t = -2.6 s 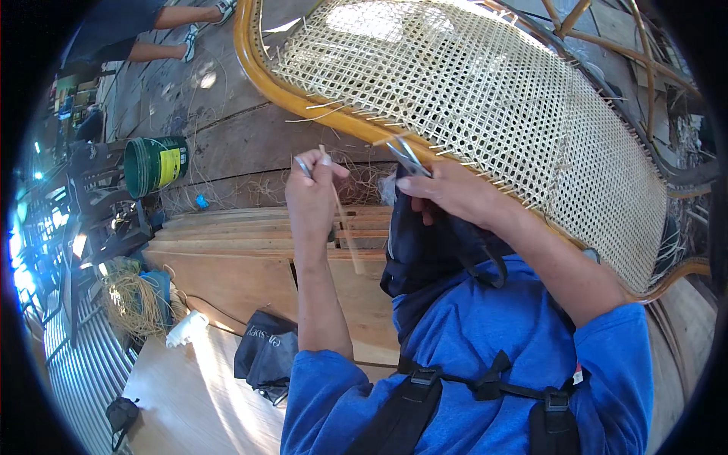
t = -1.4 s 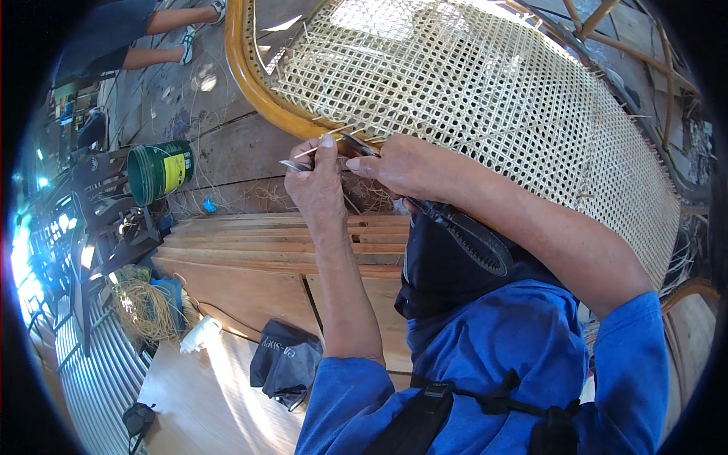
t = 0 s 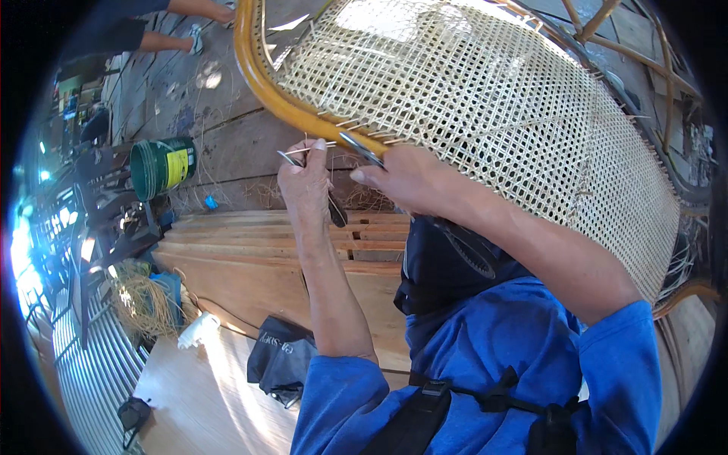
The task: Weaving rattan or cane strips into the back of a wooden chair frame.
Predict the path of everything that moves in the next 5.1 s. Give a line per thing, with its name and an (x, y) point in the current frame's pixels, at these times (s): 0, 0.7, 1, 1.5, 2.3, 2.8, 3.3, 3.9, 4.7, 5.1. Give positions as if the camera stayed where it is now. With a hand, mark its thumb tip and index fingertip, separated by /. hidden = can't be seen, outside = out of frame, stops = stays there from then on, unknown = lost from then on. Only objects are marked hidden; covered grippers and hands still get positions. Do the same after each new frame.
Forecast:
cutters with black looped handle: (432, 214) (384, 259) (375, 269) (369, 288) stops
small knife with black handle: (315, 185) (322, 302) (294, 349) (416, 310) (468, 254) (451, 217) (377, 356) (381, 334) (371, 193) (357, 187)
thin cane strip: (312, 148) (315, 272) (308, 336) (468, 251) (539, 226) (533, 192) hidden hidden (503, 148) (504, 132)
left hand: (322, 145)/(323, 149) (310, 280)/(311, 276) (285, 324)/(289, 328) (419, 282)/(415, 275) (493, 239)/(487, 239) (466, 210)/(457, 205) (362, 337)/(363, 337) (383, 314)/(390, 318) (391, 164)/(389, 174) (376, 166)/(375, 176)
right hand: (355, 173)/(400, 201) (377, 281)/(391, 265) (364, 311)/(356, 306) (467, 267)/(452, 262) (584, 209)/(578, 208) (589, 174)/(584, 167) (580, 175)/(572, 167) (644, 176)/(639, 167) (591, 137)/(587, 135) (586, 112)/(590, 114)

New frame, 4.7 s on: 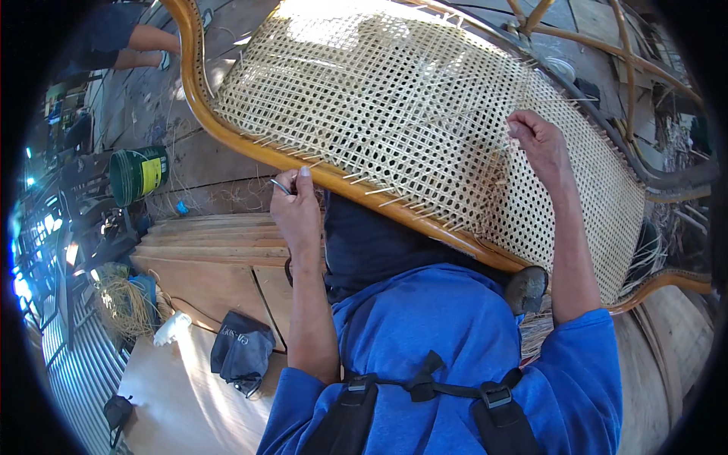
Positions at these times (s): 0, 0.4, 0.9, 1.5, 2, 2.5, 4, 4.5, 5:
cutters with black looped handle: (289, 272) (289, 272) (289, 272) (301, 282) (309, 289) (380, 250) (567, 142) (603, 153) (603, 153)
small knife with black handle: (289, 195) (279, 190) (274, 194) (298, 174) hidden hidden (549, 80) (545, 91) (494, 101)
thin cane strip: (407, 146) (417, 131) (429, 130) hidden hidden hidden (568, 85) (547, 100) (523, 117)
left hand: (305, 169)/(306, 177) (295, 171)/(297, 179) (290, 173)/(292, 183) (308, 164)/(305, 168) (301, 285)/(292, 285) (393, 296)/(415, 282) (544, 95)/(533, 90) (543, 106)/(527, 102) (498, 98)/(469, 95)
right hand: (513, 127)/(511, 126) (520, 104)/(527, 106) (522, 104)/(528, 111) (514, 85)/(512, 78) (325, 281)/(328, 275) (402, 196)/(350, 241) (550, 137)/(564, 155) (564, 112)/(569, 95) (527, 117)/(534, 130)

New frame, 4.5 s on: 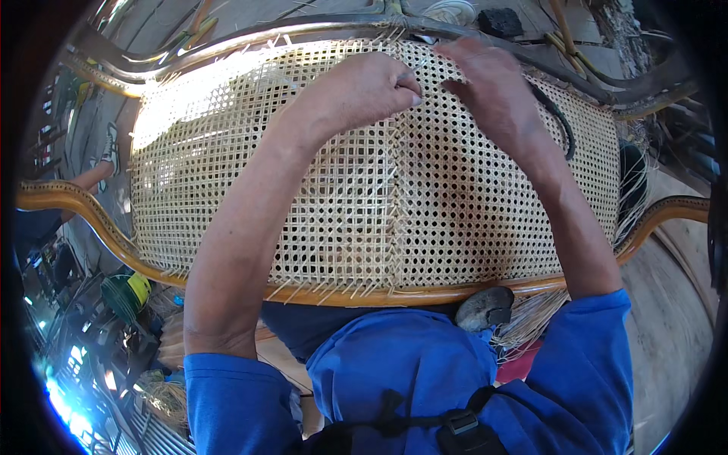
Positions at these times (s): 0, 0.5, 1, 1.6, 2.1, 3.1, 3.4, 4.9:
small knife with black handle: (412, 68) (357, 116) (366, 115) (376, 114) (375, 115) (382, 121) (281, 165) (312, 164)
thin cane strip: (430, 70) (408, 108) (404, 113) (394, 113) (390, 114) (394, 115) hidden (353, 136)
left hand: (413, 93)/(397, 94) (359, 112)/(329, 125) (367, 109)/(354, 111) (362, 113)/(350, 112) (365, 113)/(345, 115) (372, 116)/(348, 113) (284, 154)/(233, 172) (315, 160)/(281, 172)
right hand: (450, 81)/(447, 53) (411, 107)/(429, 117) (405, 108)/(416, 116) (396, 111)/(397, 106) (396, 114)/(406, 110) (405, 112)/(406, 104) (361, 106)/(363, 111) (388, 119)/(382, 109)

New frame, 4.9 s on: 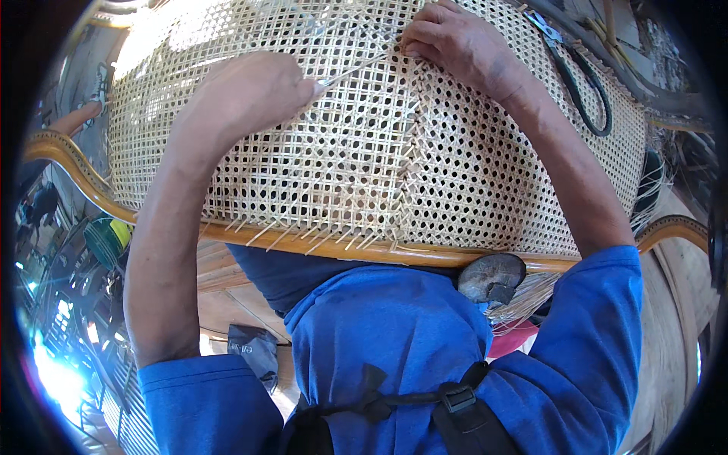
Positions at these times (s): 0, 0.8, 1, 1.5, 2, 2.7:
small knife with black handle: (315, 88) (326, 72) (330, 76) (327, 85) (297, 137) (203, 228)
thin cane strip: (370, 61) (434, 48) (409, 54) (397, 61) (364, 86) hidden
left hand: (320, 81)/(276, 95) (335, 74)/(315, 96) (376, 61)/(359, 86) (366, 72)/(353, 93) (341, 118)/(329, 139) (233, 204)/(255, 209)
right hand: (415, 49)/(408, 37) (458, 47)/(473, 44) (459, 44)/(470, 50) (452, 29)/(474, 47) (465, 30)/(478, 0) (429, 23)/(436, 12)

